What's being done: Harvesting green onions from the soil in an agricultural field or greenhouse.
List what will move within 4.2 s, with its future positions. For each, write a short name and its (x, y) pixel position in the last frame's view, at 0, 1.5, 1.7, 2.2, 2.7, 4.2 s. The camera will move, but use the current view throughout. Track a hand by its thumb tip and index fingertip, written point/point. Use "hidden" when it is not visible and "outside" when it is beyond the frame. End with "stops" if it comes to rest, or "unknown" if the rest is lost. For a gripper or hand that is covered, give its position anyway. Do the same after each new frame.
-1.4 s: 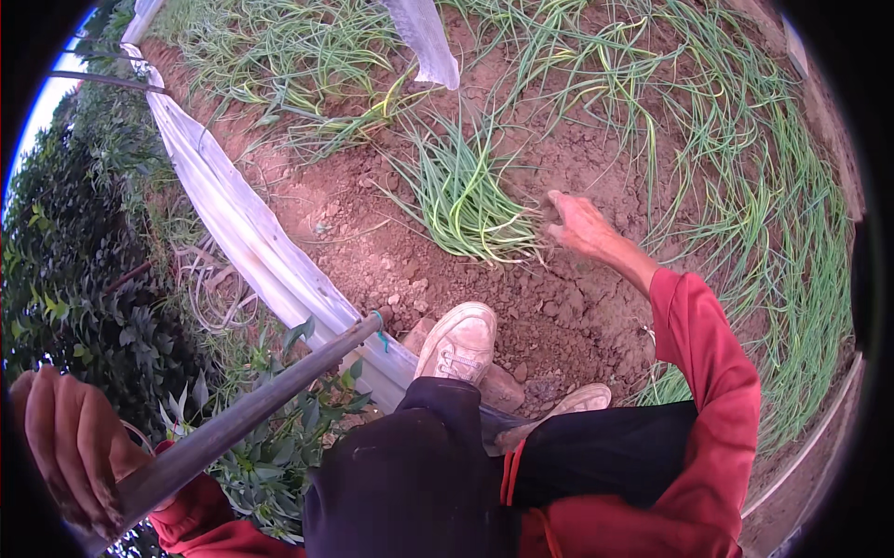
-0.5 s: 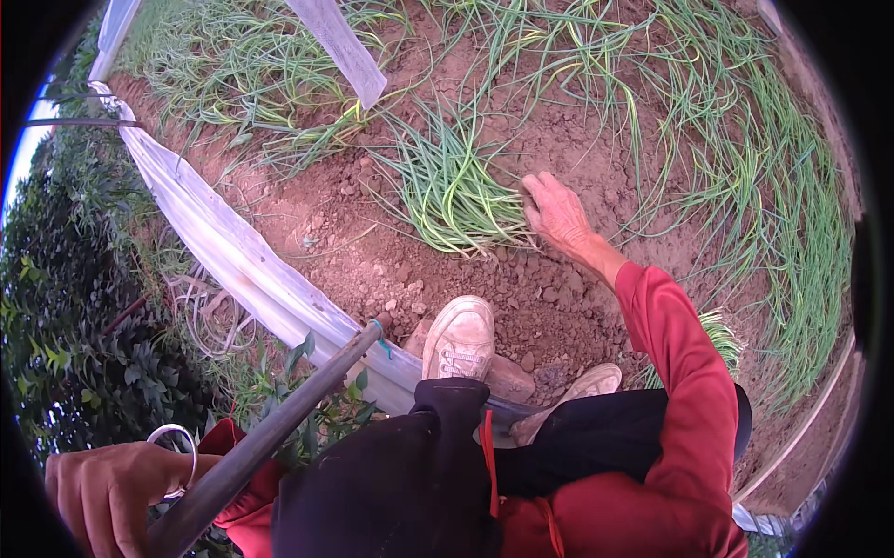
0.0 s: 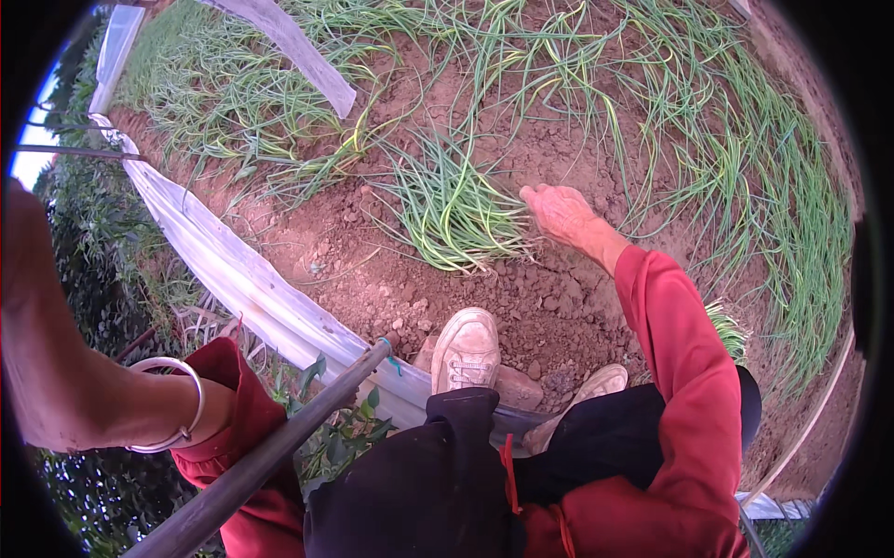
green onion sprig: hidden (417, 123) (432, 138) (384, 79) (463, 16) (416, 55)
right hand: (540, 208)/(535, 203) (447, 137)/(448, 129) (468, 152)/(466, 147) (384, 114)/(395, 114) (461, 36)/(464, 38) (424, 73)/(427, 70)

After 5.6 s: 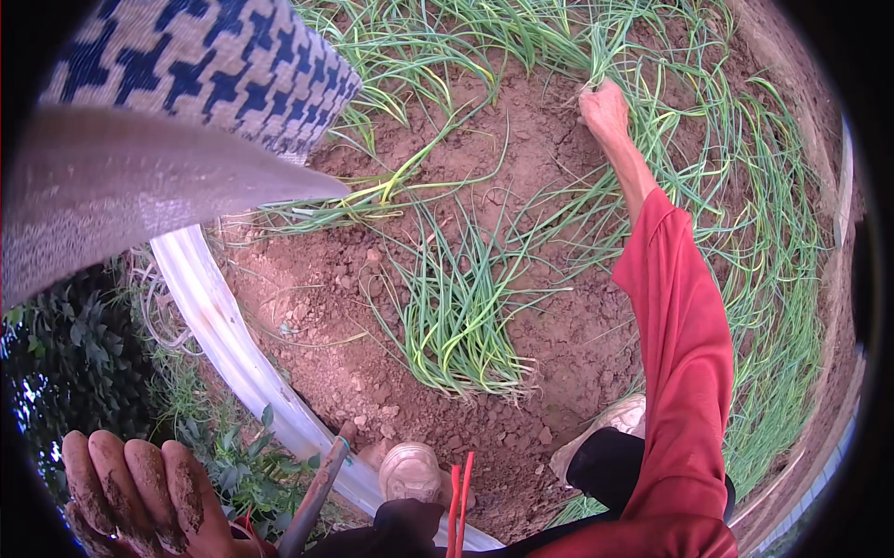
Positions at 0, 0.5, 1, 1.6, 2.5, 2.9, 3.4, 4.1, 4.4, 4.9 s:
bunch of green onions: (458, 332) (458, 332) (458, 332) (458, 332) (458, 332) (455, 328) (358, 365) (328, 388) (347, 407) (325, 400)
green onion sprig: (598, 59) (589, 71) (583, 65) (584, 75) hidden hidden hidden hidden hidden hidden
right hand: (580, 88)/(581, 84) (576, 111)/(577, 105) (578, 114)/(586, 100) (573, 114)/(585, 92) (460, 381)/(512, 329) (461, 378)/(493, 342) (387, 416)/(405, 372) (461, 405)/(452, 378) (488, 392)/(485, 372) (471, 418)/(458, 397)

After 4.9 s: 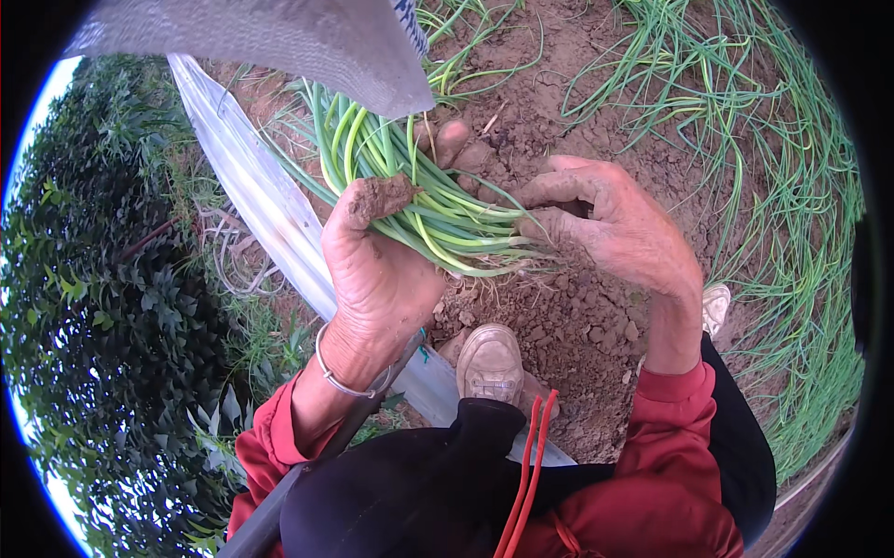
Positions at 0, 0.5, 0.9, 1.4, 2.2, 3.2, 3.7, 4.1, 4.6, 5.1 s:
bunch of green onions: (391, 181) (387, 168) (416, 179) (342, 157) (323, 147) (313, 145) (309, 160) (338, 164) (351, 153) (367, 163)
green onion sprig: hidden (477, 185) (484, 132) (623, 4) (625, 2) (611, 2) (617, 5) hidden hidden hidden
green onion sprig: hidden hidden hidden hidden hidden hidden hidden hidden (449, 155) (477, 71)
left hand: (382, 182)/(426, 125) (417, 173)/(425, 129) (463, 209)/(457, 174) (373, 189)/(371, 153) (345, 182)/(349, 146) (339, 190)/(348, 148) (318, 167)/(334, 138) (356, 163)/(365, 137) (398, 163)/(403, 137) (390, 190)/(401, 161)
right hand: (546, 223)/(531, 208) (548, 193)/(534, 175) (550, 90)/(554, 85) (628, 36)/(631, 36) (634, 40)/(640, 38) (634, 42)/(638, 28) (627, 40)/(637, 23) (500, 143)/(498, 141) (511, 190)/(500, 172) (568, 64)/(558, 53)

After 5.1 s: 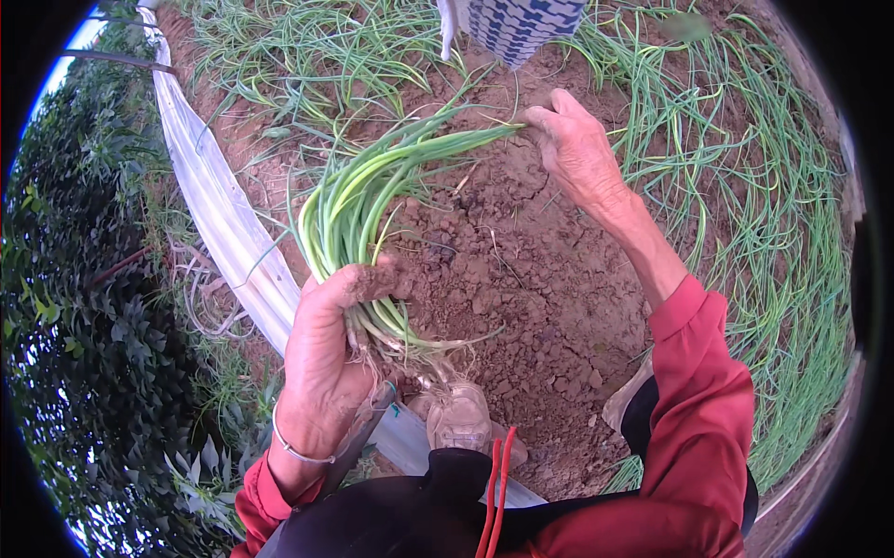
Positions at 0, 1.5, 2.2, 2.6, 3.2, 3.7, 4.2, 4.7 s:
bunch of green onions: (346, 244) (244, 238) (240, 237) (265, 231) (295, 220) (324, 224) (331, 229) (266, 235)
green onion sprig: (454, 142) (526, 48) (523, 48) (529, 55) (529, 55) (529, 55) (529, 55) hidden
green onion sprig: hidden hidden hidden hidden hidden hidden (436, 241) (459, 86)
left hand: (369, 273)/(377, 238) (259, 258)/(283, 215) (269, 267)/(281, 221) (304, 262)/(310, 230) (315, 232)/(331, 195) (370, 235)/(378, 205) (397, 252)/(392, 216) (314, 238)/(299, 209)
right hand: (541, 131)/(533, 119) (543, 88)/(547, 64) (551, 81)/(546, 69) (550, 104)/(553, 82) (508, 131)/(500, 115) (453, 253)/(443, 248) (471, 283)/(461, 264) (532, 135)/(527, 113)

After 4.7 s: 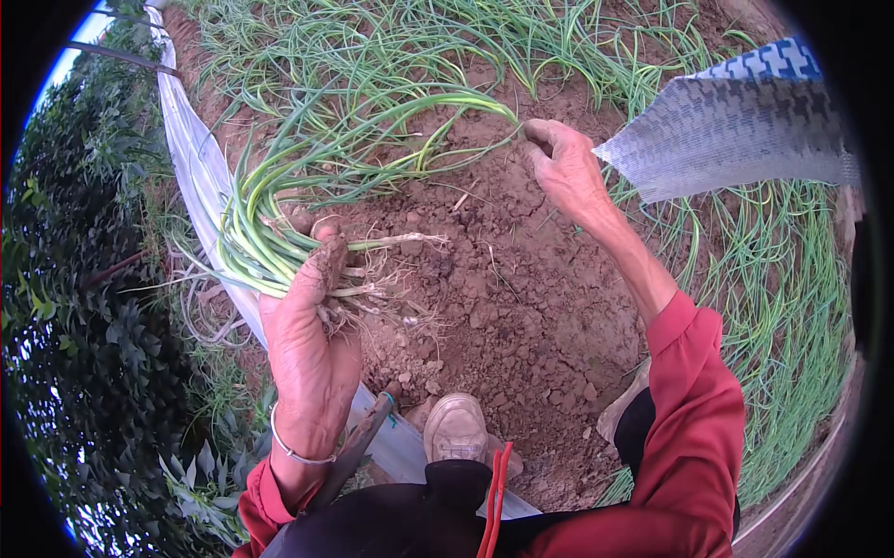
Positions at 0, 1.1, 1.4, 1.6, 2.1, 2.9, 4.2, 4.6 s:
bunch of green onions: (272, 244) (289, 255) (295, 251) (322, 243) (344, 231) (328, 245) (274, 250) (284, 244)
green onion sprig: (461, 103) (537, 90) (546, 106) (528, 88) hidden hidden hidden hidden
green onion sprig: hidden hidden hidden hidden hidden (395, 216) (464, 131) (461, 134)
left hand: (320, 248)/(305, 220) (353, 269)/(331, 231) (348, 256)/(335, 227) (366, 251)/(357, 227) (394, 248)/(395, 228) (389, 256)/(377, 230) (320, 259)/(317, 236) (314, 254)/(328, 226)
right hand: (530, 152)/(526, 131) (583, 138)/(587, 123) (572, 138)/(578, 121) (578, 138)/(583, 125) (480, 245)/(472, 239) (457, 233)/(448, 208) (508, 115)/(510, 102) (502, 120)/(503, 107)

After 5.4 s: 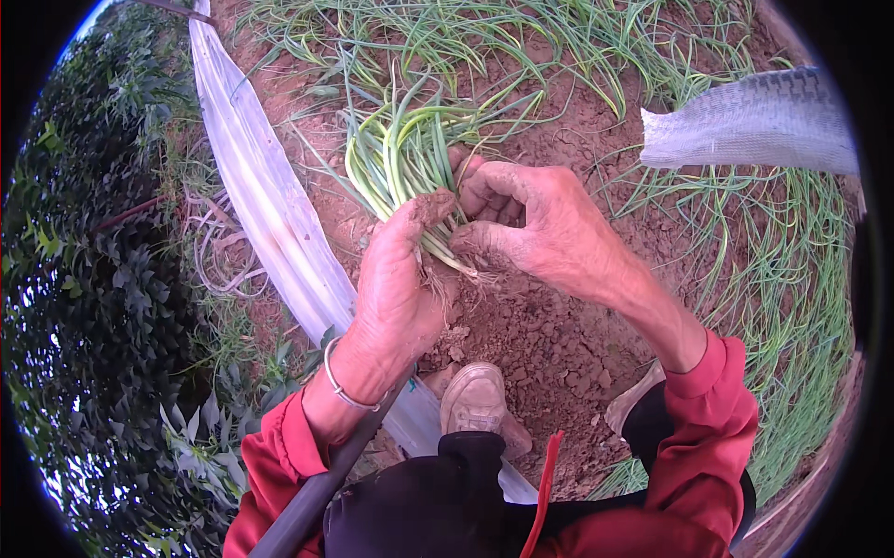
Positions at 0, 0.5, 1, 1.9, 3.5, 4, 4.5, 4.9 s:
bunch of green onions: (402, 170) (432, 187) (408, 197) (405, 200) (361, 194) (361, 188) (381, 203) (377, 201)
green onion sprig: hidden hidden (531, 246) (506, 237) (554, 99) (597, 97) (585, 92) (583, 115)
left hand: (437, 193)/(460, 160) (460, 207)/(488, 174) (434, 202)/(445, 175) (467, 227)/(462, 191) (414, 210)/(408, 169) (415, 212)/(410, 171) (444, 226)/(435, 184) (438, 221)/(439, 180)
right hand: (473, 232)/(485, 218) (556, 230)/(550, 220) (576, 284)/(559, 280) (560, 266)/(551, 242) (583, 136)/(582, 114) (583, 123)/(585, 117) (589, 137)/(594, 117) (593, 133)/(597, 119)

